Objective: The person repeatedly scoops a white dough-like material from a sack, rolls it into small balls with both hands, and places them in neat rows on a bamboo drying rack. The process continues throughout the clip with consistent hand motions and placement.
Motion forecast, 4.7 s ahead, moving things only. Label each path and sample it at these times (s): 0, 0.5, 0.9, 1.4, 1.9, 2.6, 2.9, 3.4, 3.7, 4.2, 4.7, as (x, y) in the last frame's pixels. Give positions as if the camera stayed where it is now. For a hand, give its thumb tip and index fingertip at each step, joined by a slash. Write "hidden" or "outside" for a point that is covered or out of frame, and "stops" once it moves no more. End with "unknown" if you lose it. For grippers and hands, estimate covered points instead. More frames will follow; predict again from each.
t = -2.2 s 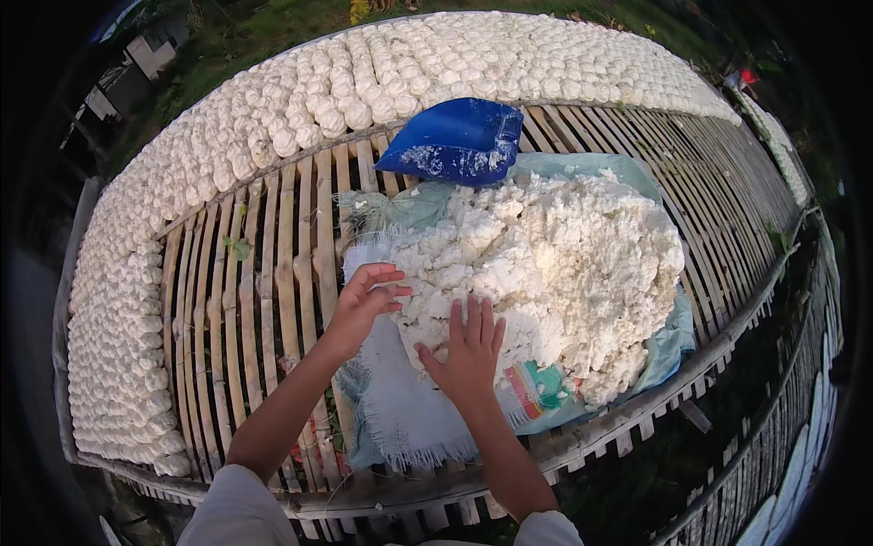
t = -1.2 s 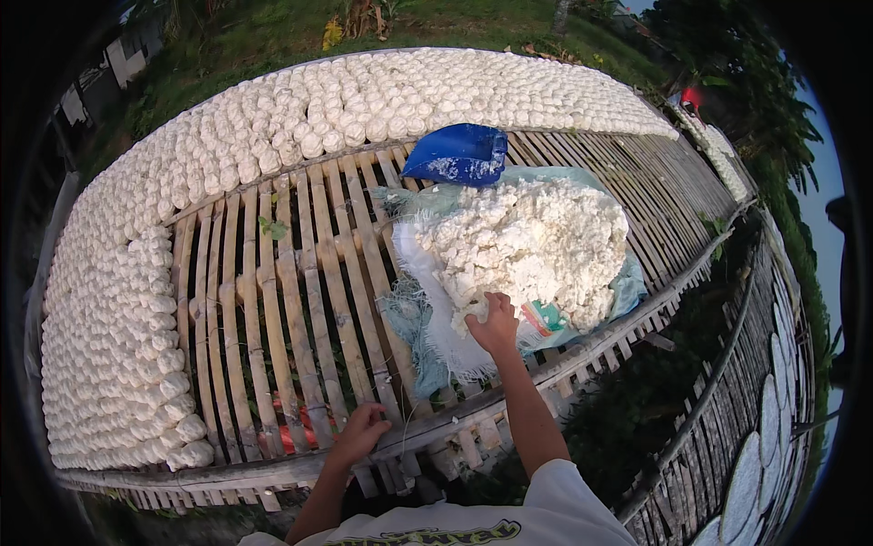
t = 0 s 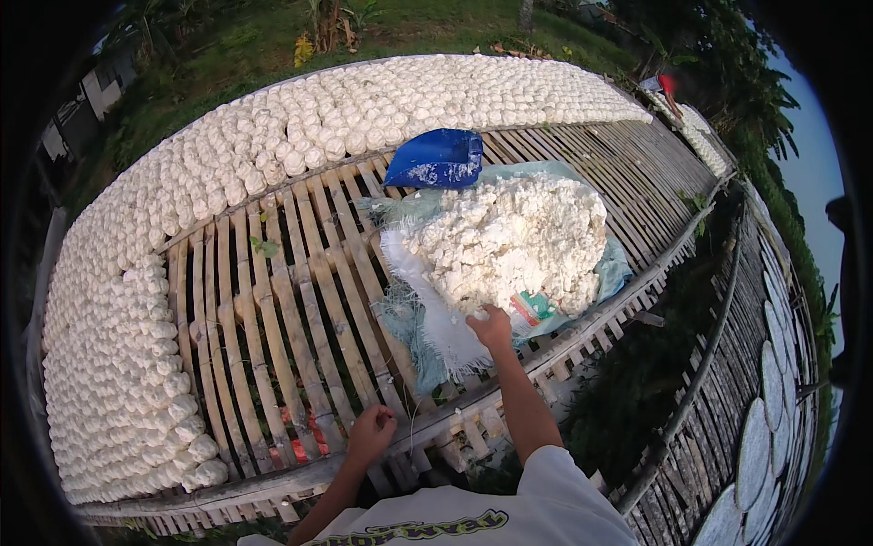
white dough ball: hidden hidden hidden hidden (481, 303) (390, 385) (357, 400) (328, 418) (302, 434) (284, 447) (257, 461)
left hand: (393, 421)/(389, 415) (392, 422)/(389, 416) (391, 420)/(388, 418) (392, 420)/(388, 417) (391, 408)/(389, 406) (368, 352)/(394, 349) (329, 364)/(359, 358) (295, 389)/(328, 385) (279, 397)/(312, 393) (269, 414)/(299, 398) (245, 443)/(255, 420)
right hand: (465, 321)/(481, 307) (448, 324)/(460, 306) (443, 325)/(459, 302) (443, 338)/(457, 312) (470, 300)/(479, 292) (400, 357)/(395, 332) (343, 394)/(342, 368) (312, 416)/(308, 393) (283, 435)/(275, 411) (272, 462)/(259, 437) (262, 487)/(239, 450)

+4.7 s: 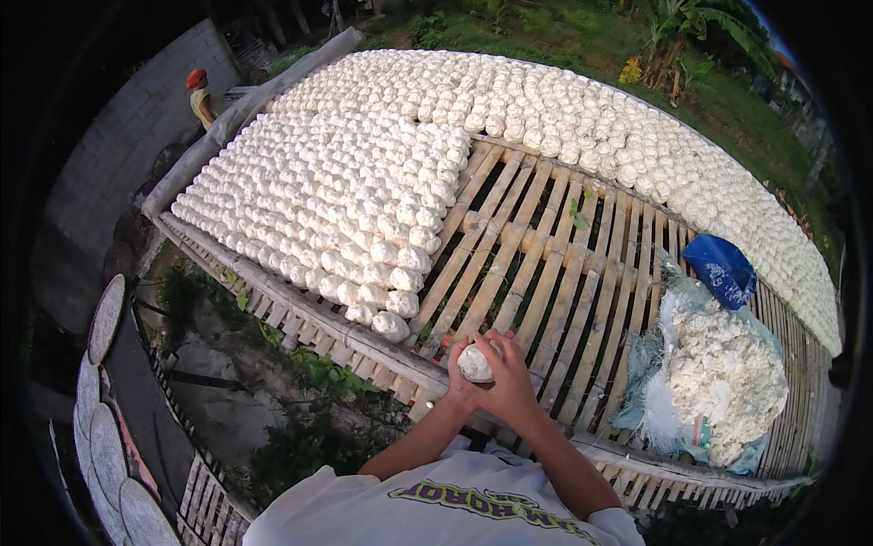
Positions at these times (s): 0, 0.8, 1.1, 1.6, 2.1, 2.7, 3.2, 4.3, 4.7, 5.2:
white dough ball: (476, 362) (392, 329) (411, 337) stops
left hand: (463, 337)/(494, 330) (372, 327)/(374, 321) (378, 322)/(378, 317) (486, 365)/(487, 350) (542, 416)/(547, 405) (542, 413)/(546, 403) (544, 414)/(548, 404) (549, 416)/(553, 407) stops
right hand: (460, 383)/(477, 341) (397, 341)/(412, 320) (418, 323)/(427, 316) (647, 407)/(644, 404) (646, 364)/(661, 358) (655, 359)/(669, 349) (677, 366)/(690, 361) (658, 387)/(674, 384) (671, 380)/(678, 377) (650, 401)/(661, 392)

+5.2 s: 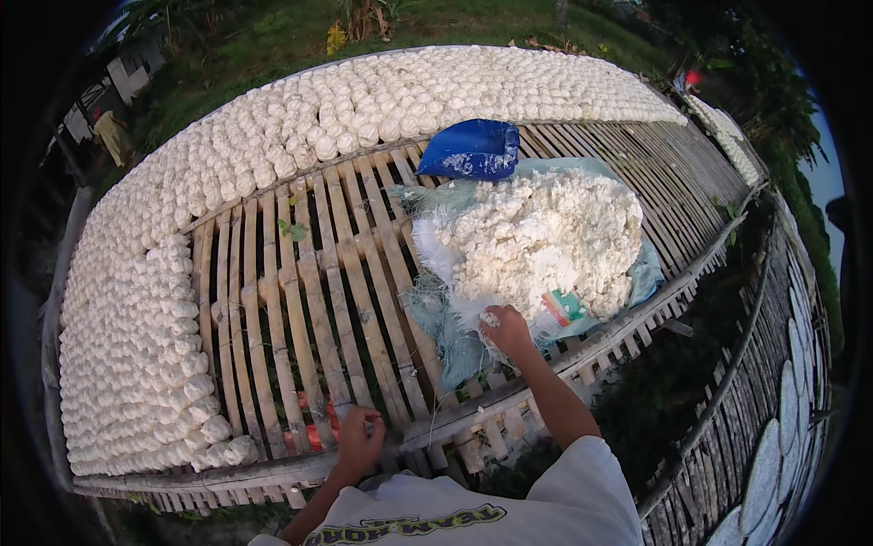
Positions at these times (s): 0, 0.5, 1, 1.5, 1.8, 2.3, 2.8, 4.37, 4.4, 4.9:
white dough ball: hidden hidden hidden hidden hidden hidden (499, 305) (300, 434) (302, 434) (298, 441)
left hand: (380, 422)/(376, 416) (482, 356)/(483, 347) (470, 368)/(470, 366) (472, 368)/(472, 365) (470, 370)/(471, 365) (471, 372)/(474, 365) (449, 307)/(463, 311) (301, 394)/(328, 387) (300, 394)/(327, 389) (281, 399)/(314, 392)
right hand: (483, 326)/(488, 309) (510, 278)/(515, 272) (455, 297)/(450, 279) (465, 316)/(481, 297) (452, 302)/(466, 285) (475, 310)/(476, 296) (499, 296)/(503, 278) (300, 418)/(303, 397) (298, 421)/(299, 400) (292, 417)/(287, 413)

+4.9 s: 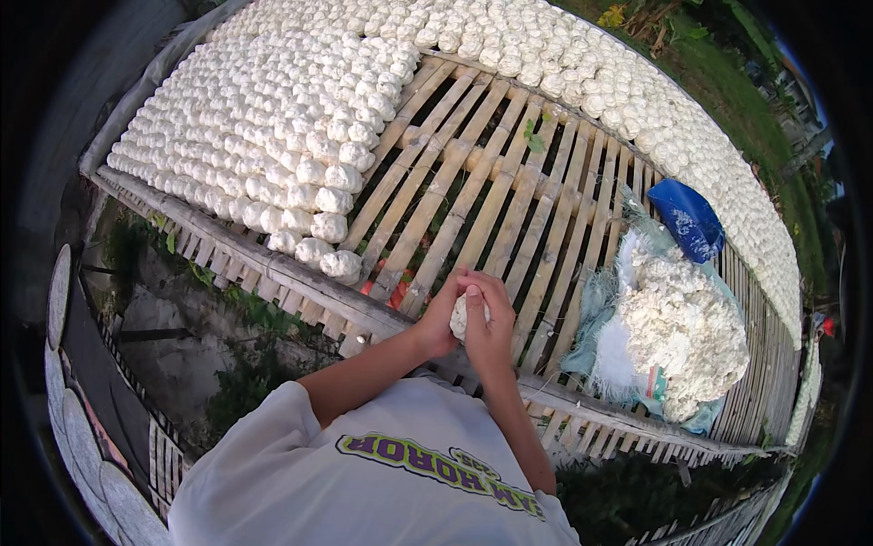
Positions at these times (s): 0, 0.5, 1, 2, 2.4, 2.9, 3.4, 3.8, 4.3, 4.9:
white dough ball: (467, 317) (436, 295) (424, 226) (352, 243) stops
left hand: (457, 262)/(491, 283) (427, 258)/(460, 258) (316, 254)/(301, 240) (337, 249)/(325, 234) (518, 372)/(531, 351) (521, 376)/(531, 356) (526, 376)/(535, 360) (528, 377)/(534, 364) stops
right hand: (476, 291)/(470, 282) (420, 306)/(452, 267) (426, 210)/(434, 211) (488, 280)/(487, 266) (658, 331)/(672, 330) (640, 345)/(655, 350) (631, 340)/(644, 338) (614, 331)/(633, 327) (596, 331)/(616, 324) (615, 335)/(630, 333)

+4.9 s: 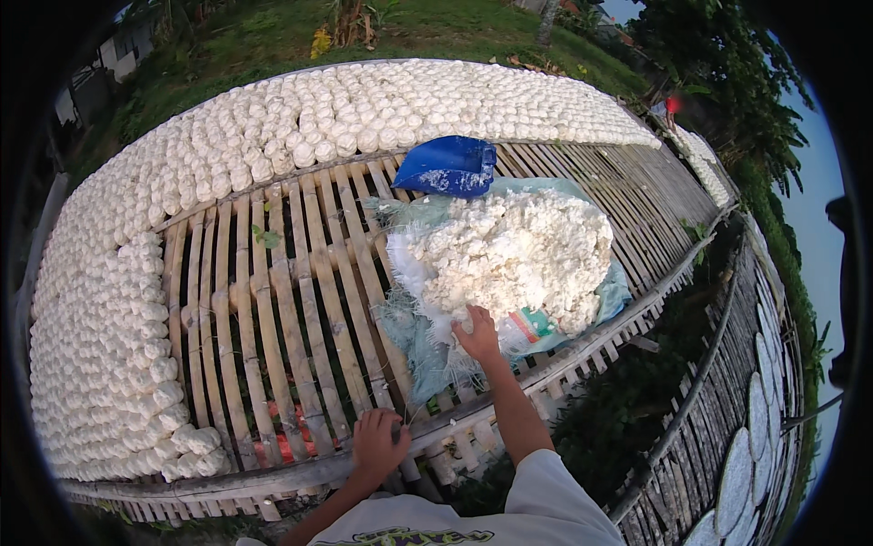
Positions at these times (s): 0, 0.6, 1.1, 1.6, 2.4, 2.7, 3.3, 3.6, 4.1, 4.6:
white dough ball: (464, 321) (490, 324) (500, 326) (421, 350) (338, 411) (313, 434) (293, 443) (285, 453) (280, 448) (270, 446)
left hand: (403, 431)/(398, 422) (434, 397)/(432, 378) (449, 373)/(450, 372) (407, 319)/(433, 319) (305, 372)/(356, 367) (275, 386)/(323, 373) (261, 403)/(295, 395) (265, 402)/(300, 398) (263, 413)/(297, 405) (256, 421)/(282, 412)
right hand: (456, 325)/(469, 309) (505, 306)/(491, 305) (512, 306)/(503, 304) (424, 343)/(432, 319) (326, 404)/(328, 381) (308, 421)/(304, 398) (280, 435)/(281, 409) (275, 450)/(270, 425) (271, 449)/(265, 424) (266, 463)/(254, 428)

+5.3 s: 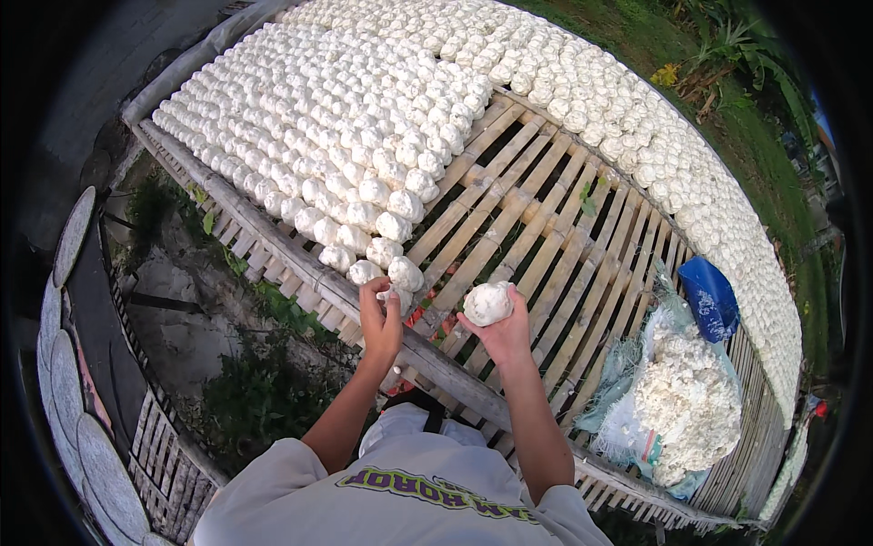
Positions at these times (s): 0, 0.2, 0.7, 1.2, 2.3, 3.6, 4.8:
white dough ball: (488, 303) (469, 263) (412, 250) (424, 253) stops
left hand: (394, 292)/(393, 283) (383, 296)/(380, 291) (381, 295)/(379, 288) (373, 282)/(362, 262) (500, 393)/(514, 375) (504, 394)/(510, 384) (509, 396)/(513, 389)
right hand: (503, 287)/(491, 283) (473, 248)/(475, 247) (412, 253)/(421, 238) (626, 399)/(631, 394) (641, 380)/(652, 389) (633, 400)/(642, 402) (615, 411)/(628, 406)

